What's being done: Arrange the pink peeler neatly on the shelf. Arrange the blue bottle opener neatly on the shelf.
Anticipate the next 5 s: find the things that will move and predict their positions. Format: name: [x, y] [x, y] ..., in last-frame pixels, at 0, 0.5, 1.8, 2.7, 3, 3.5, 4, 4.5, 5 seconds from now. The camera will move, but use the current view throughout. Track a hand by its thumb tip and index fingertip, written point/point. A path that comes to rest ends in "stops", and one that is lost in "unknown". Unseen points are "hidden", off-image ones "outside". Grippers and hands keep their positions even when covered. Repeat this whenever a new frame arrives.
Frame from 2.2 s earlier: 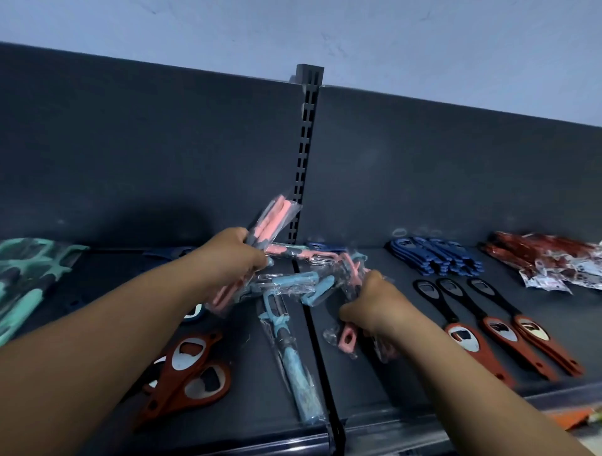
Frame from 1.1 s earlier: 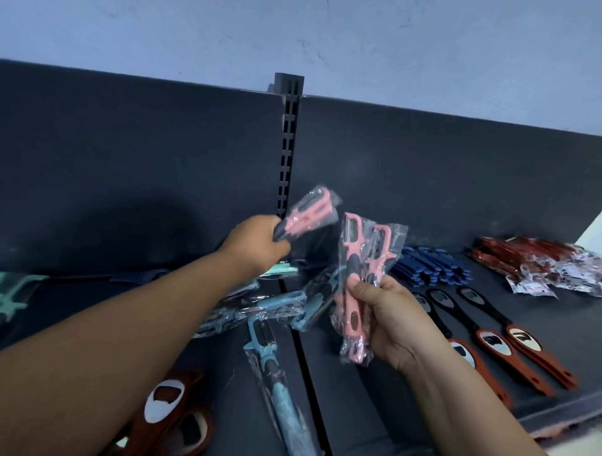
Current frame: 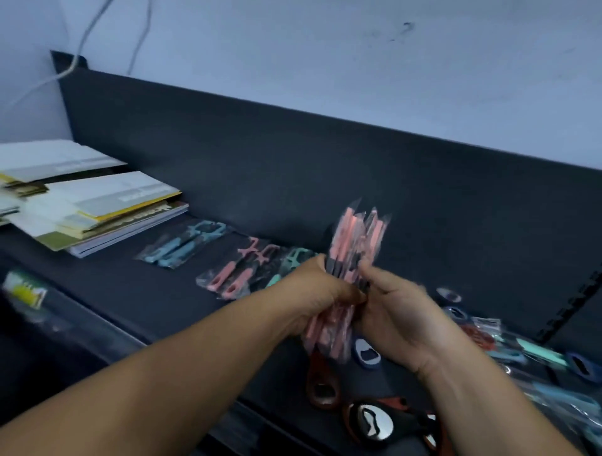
bunch of wrapped pink peelers: [348, 280] [254, 248] [242, 258] [238, 268] stops
wrapped pink peeler: [333, 275] [236, 246] [231, 258] [227, 263] stops
blue bottle opener: hidden hidden [432, 347] [432, 347] [432, 347] [432, 347] [432, 347] [432, 347] [458, 358]
left hand: [360, 300]/[364, 276] [246, 249]/[257, 253] [236, 255]/[233, 241] [195, 238]/[201, 226] [186, 245]/[198, 230] [214, 228]/[220, 215] [382, 308]/[389, 289] [402, 325]/[412, 326] [373, 358]/[378, 333]
right hand: [353, 263]/[324, 256] [251, 250]/[249, 242] [233, 269]/[259, 254] [271, 280]/[279, 261] [271, 282]/[285, 261] [271, 271]/[290, 255] [401, 320]/[404, 297] [470, 369]/[465, 356] [436, 371]/[433, 349]

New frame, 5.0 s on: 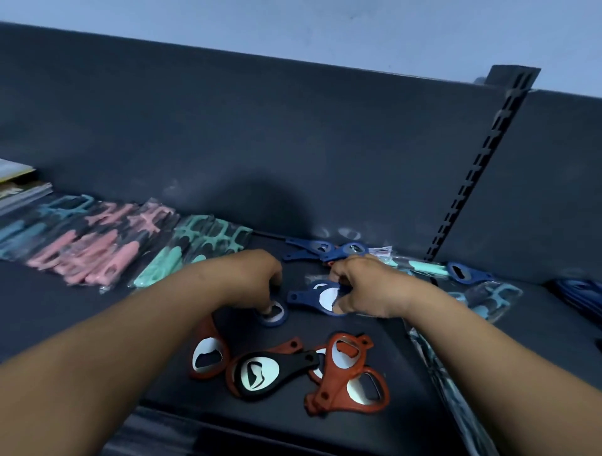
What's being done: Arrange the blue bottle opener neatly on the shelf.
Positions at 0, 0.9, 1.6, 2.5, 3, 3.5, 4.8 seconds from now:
blue bottle opener: [318, 298] [390, 286] [481, 308] outside outside outside outside
blue bottle opener: [271, 312] [288, 309] [404, 264] outside outside outside [579, 299]
blue bottle opener: [350, 290] [395, 299] [416, 310] outside outside outside outside
left hand: [271, 309]/[280, 283] [279, 323]/[283, 296] [412, 263]/[403, 280] outside outside outside [586, 291]/[577, 289]
right hand: [332, 307]/[331, 287] [377, 290]/[370, 283] [425, 327]/[428, 305] outside outside outside outside

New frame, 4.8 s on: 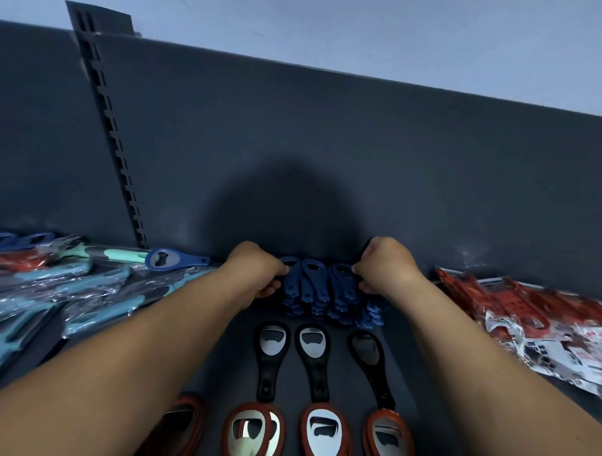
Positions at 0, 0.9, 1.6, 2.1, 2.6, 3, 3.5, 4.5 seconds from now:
blue bottle opener: outside outside [7, 241] [5, 233] [108, 213] [255, 240] [321, 264] hidden
blue bottle opener: [174, 260] [174, 260] [161, 255] [139, 239] [236, 233] [355, 259] [351, 273] hidden
left hand: [287, 269]/[281, 268] [84, 259]/[86, 220] outside/[11, 229] [4, 242]/[3, 242] [115, 221]/[107, 213] [254, 243]/[258, 224] [321, 266]/[313, 242] [186, 247]/[185, 195]
right hand: [362, 272]/[362, 265] [148, 280]/[153, 240] [142, 268]/[152, 247] [128, 232]/[126, 239] [228, 214]/[227, 216] [357, 242]/[364, 245] [355, 263]/[363, 263] [207, 262]/[219, 216]

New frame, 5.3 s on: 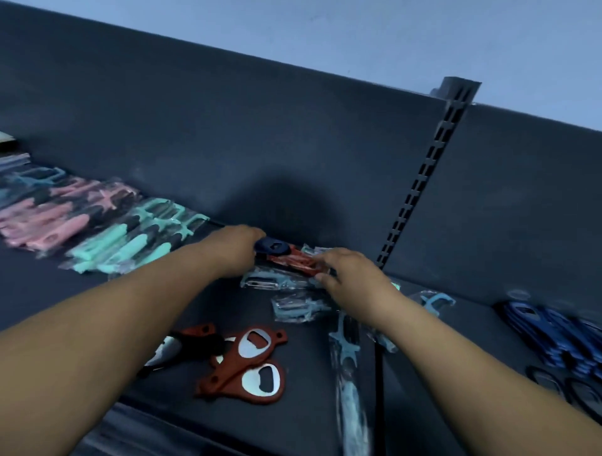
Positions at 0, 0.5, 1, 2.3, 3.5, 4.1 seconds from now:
blue bottle opener: [270, 246] [264, 235] [334, 221] [545, 317] hidden hidden
blue bottle opener: [266, 250] [256, 239] [357, 232] outside outside outside
left hand: [249, 253]/[262, 244] [247, 240]/[248, 241] [346, 232]/[351, 233] [590, 319]/[573, 306] outside outside
right hand: [316, 271]/[315, 253] [314, 261]/[310, 246] [347, 235]/[346, 236] outside outside outside

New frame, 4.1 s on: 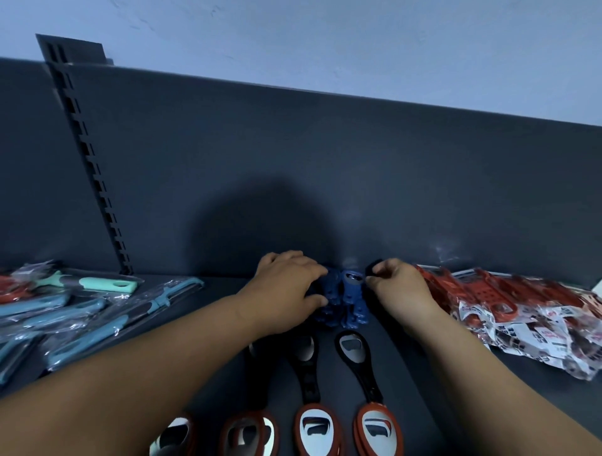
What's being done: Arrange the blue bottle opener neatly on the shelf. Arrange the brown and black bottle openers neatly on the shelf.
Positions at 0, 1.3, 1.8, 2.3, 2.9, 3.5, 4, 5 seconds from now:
brown bottle opener: hidden hidden hidden outside outside outside outside [130, 374]
brown bottle opener: outside outside outside outside outside outside outside [254, 369]
brown bottle opener: outside outside outside outside outside outside outside [184, 395]
left hand: [330, 292]/[332, 260] outside outside outside outside outside outside [175, 402]/[176, 368]
right hand: [366, 277]/[369, 275] outside outside outside outside outside outside [282, 321]/[264, 324]

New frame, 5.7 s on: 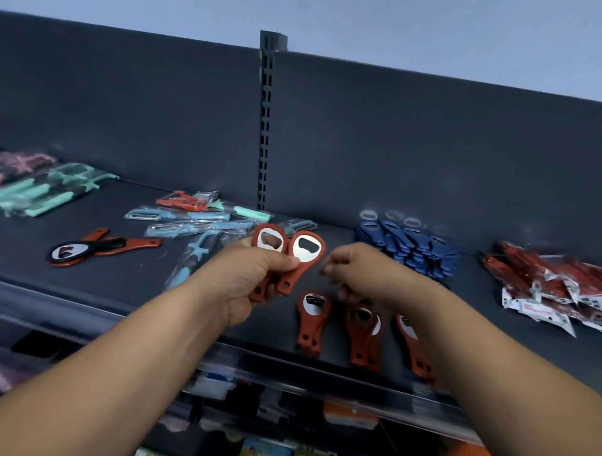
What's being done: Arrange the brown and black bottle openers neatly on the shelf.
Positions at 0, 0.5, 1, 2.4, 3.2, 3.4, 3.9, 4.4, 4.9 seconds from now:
brown bottle opener: [266, 252] [349, 280] [374, 326] hidden hidden hidden hidden hidden [359, 327]
brown bottle opener: [301, 258] [403, 289] [414, 338] hidden hidden hidden hidden hidden hidden
black bottle opener: [83, 249] [83, 249] [83, 249] [96, 249] [63, 209] [35, 207] [30, 206] [141, 210] [330, 261]
brown bottle opener: [85, 242] [85, 242] [85, 242] [85, 242] [85, 242] [83, 257] [81, 240] [182, 204] [340, 246]
brown bottle opener: [130, 245] [130, 245] [130, 245] [132, 245] [116, 236] [98, 250] [95, 236] [200, 194] [378, 236]
left hand: [299, 264]/[294, 247] [348, 267]/[354, 270] [374, 310]/[369, 292] [78, 261]/[72, 233] [36, 206]/[37, 212] [7, 201]/[2, 201] [20, 201]/[12, 195] [120, 195]/[132, 176] [327, 229]/[327, 238]
right hand: [325, 267]/[320, 276] [404, 272]/[398, 266] [410, 315]/[411, 309] [119, 249]/[123, 230] [115, 236]/[112, 235] [98, 246]/[92, 245] [90, 253]/[84, 236] [183, 201]/[185, 195] [369, 235]/[357, 240]

